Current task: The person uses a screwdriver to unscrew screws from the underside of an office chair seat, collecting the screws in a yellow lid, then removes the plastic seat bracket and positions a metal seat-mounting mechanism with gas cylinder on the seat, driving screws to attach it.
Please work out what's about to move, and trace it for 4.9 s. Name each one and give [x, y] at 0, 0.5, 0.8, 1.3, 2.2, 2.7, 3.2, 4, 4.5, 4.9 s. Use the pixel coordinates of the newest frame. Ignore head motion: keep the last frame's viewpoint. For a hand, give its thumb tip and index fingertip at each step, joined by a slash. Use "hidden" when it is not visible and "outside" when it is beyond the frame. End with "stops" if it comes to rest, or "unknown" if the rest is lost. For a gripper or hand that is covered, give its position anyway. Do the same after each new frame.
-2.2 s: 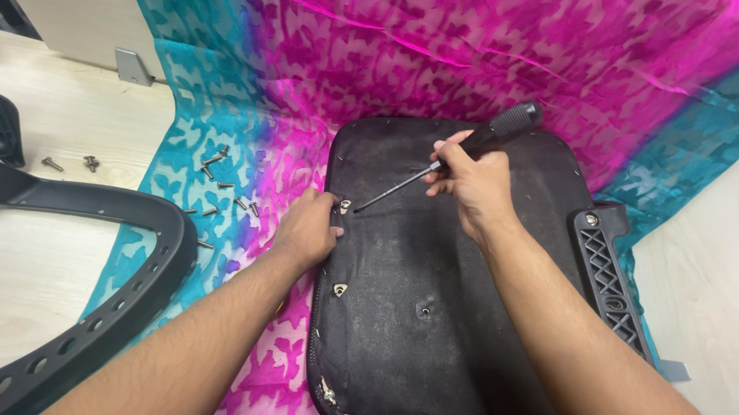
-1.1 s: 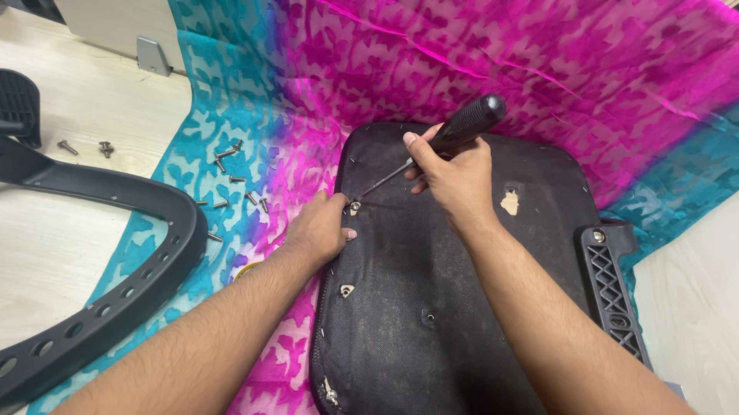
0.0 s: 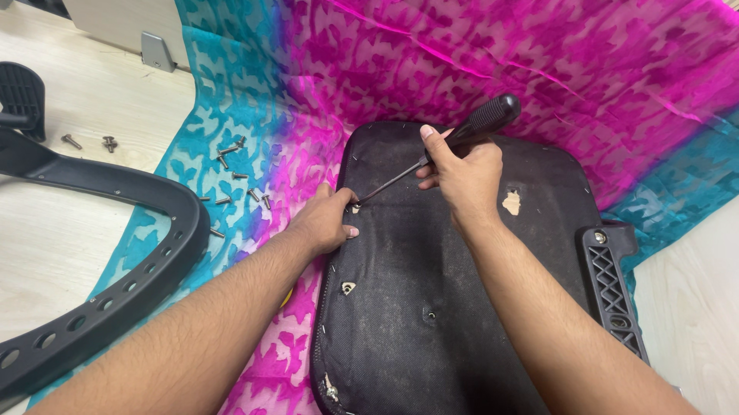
black-handled screwdriver: [443, 148] [443, 144] [435, 139] [418, 124] [409, 123] [419, 115] [421, 112] [411, 119] stops
left hand: [356, 235]/[355, 199] [356, 234]/[354, 199] [356, 234]/[354, 197] [396, 160]/[406, 125] [414, 152]/[396, 123] [423, 152]/[405, 116] [424, 145]/[408, 117] [411, 144]/[408, 125] stops
right hand: [429, 129]/[433, 144] [422, 127]/[429, 145] [407, 128]/[415, 145] [386, 127]/[413, 124] [416, 100]/[439, 68] [423, 98]/[445, 53] [423, 102]/[441, 52] [396, 89]/[427, 64] [398, 93]/[415, 54] [398, 97]/[413, 58]

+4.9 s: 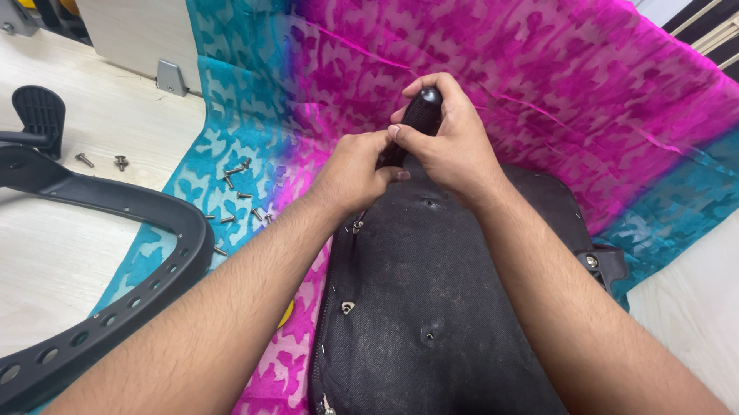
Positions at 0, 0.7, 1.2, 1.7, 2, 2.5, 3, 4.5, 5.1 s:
black-handled screwdriver: [402, 146] [400, 152] [398, 157] [401, 159] [400, 161] [427, 156] [440, 302] [435, 309] [435, 311]
left hand: [408, 176]/[402, 150] [399, 184]/[384, 153] [409, 189]/[407, 152] [396, 190]/[390, 167] [404, 188]/[406, 161] [397, 211]/[387, 170] [348, 229]/[358, 229] stops
right hand: [394, 130]/[407, 96] [390, 135]/[405, 100] [389, 146]/[402, 117] [394, 150]/[404, 119] [390, 149]/[401, 124] [438, 111]/[449, 110] [387, 268]/[406, 278] stops

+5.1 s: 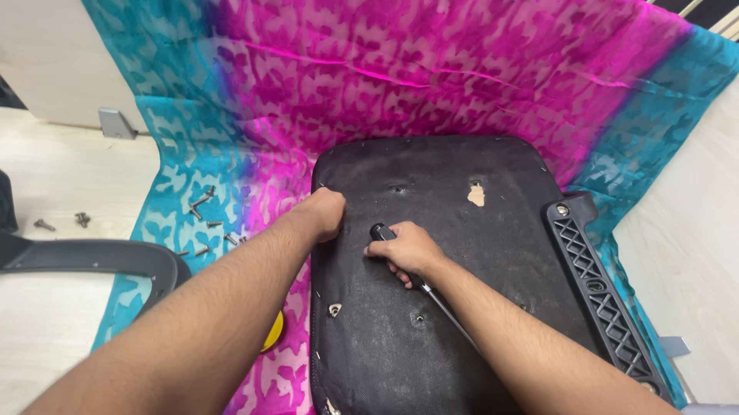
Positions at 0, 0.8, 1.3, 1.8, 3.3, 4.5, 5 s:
left hand: [329, 225]/[337, 219] [324, 221]/[326, 214] [325, 223]/[329, 216] [331, 221]/[334, 218] [327, 227]/[327, 226] [333, 219]/[335, 215] [325, 224]/[321, 223]

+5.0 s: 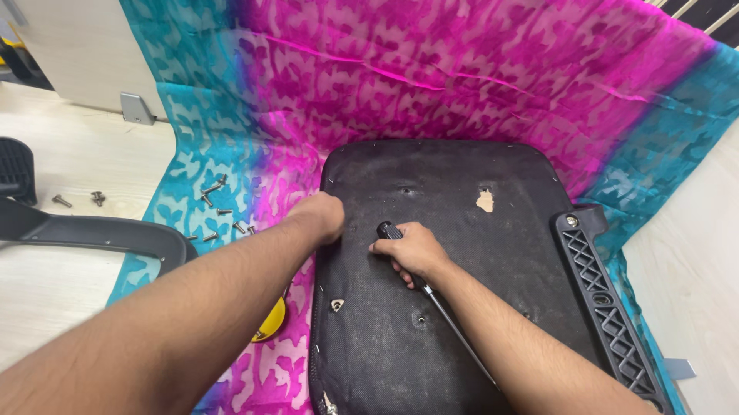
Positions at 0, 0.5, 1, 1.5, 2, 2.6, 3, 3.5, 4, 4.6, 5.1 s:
black-handled screwdriver: [427, 289] [428, 292] [429, 298] [432, 307] [472, 302] [516, 279] [502, 253] [497, 247] [668, 256] outside outside
left hand: [332, 224]/[328, 223] [299, 233]/[292, 233] [355, 293]/[355, 288] [366, 294]/[362, 281] [447, 281]/[428, 295] [510, 300]/[487, 296] [421, 309]/[388, 268] [453, 293]/[445, 287] [582, 338]/[533, 264] [630, 341]/[584, 233] [627, 323]/[581, 234]
right hand: [374, 250]/[388, 259] [374, 250]/[389, 260] [375, 255]/[387, 261] [385, 262]/[394, 261] [467, 230]/[472, 243] [527, 245]/[513, 263] [521, 219]/[503, 235] [501, 215]/[489, 235] [662, 233]/[655, 241] outside outside

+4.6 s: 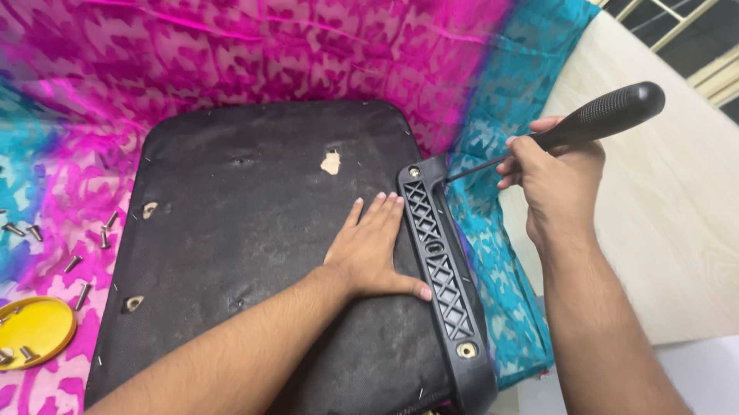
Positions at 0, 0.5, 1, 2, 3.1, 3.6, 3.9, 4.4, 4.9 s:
black-handled screwdriver: [543, 143] [526, 93] [493, 95] [504, 111] [480, 81] [442, 75] [436, 70] [434, 66] [454, 80]
left hand: [430, 300]/[396, 196] [425, 282]/[394, 198] [405, 202]/[384, 163] [426, 212]/[394, 163] [439, 220]/[384, 164] stops
right hand: [513, 137]/[530, 122] [495, 80]/[504, 81] [468, 83]/[480, 83] [470, 85]/[488, 120] [476, 35]/[472, 85] [424, 35]/[436, 84] [417, 29]/[431, 81] [414, 24]/[428, 77] [441, 57]/[452, 99]

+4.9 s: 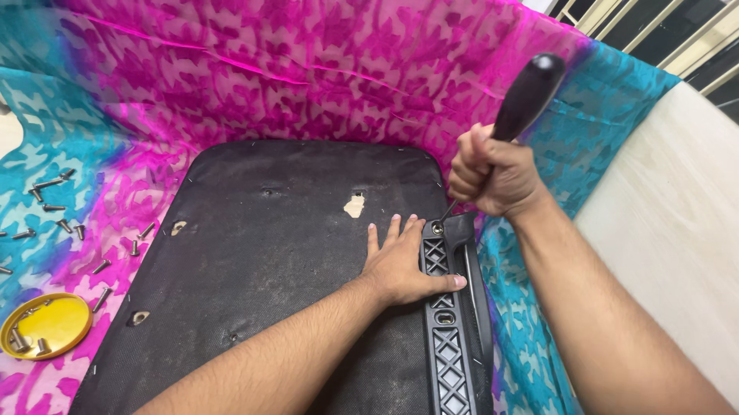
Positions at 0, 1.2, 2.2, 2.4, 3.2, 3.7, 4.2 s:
black-handled screwdriver: [494, 150] [493, 138] [476, 131] [499, 125] [469, 226] [351, 247] [247, 242]
right hand: [481, 126]/[490, 168] [478, 107]/[491, 152] [506, 33]/[491, 87] [557, 11]/[531, 63] [534, 160]/[531, 175] [406, 186]/[412, 211] [242, 267]/[242, 274]

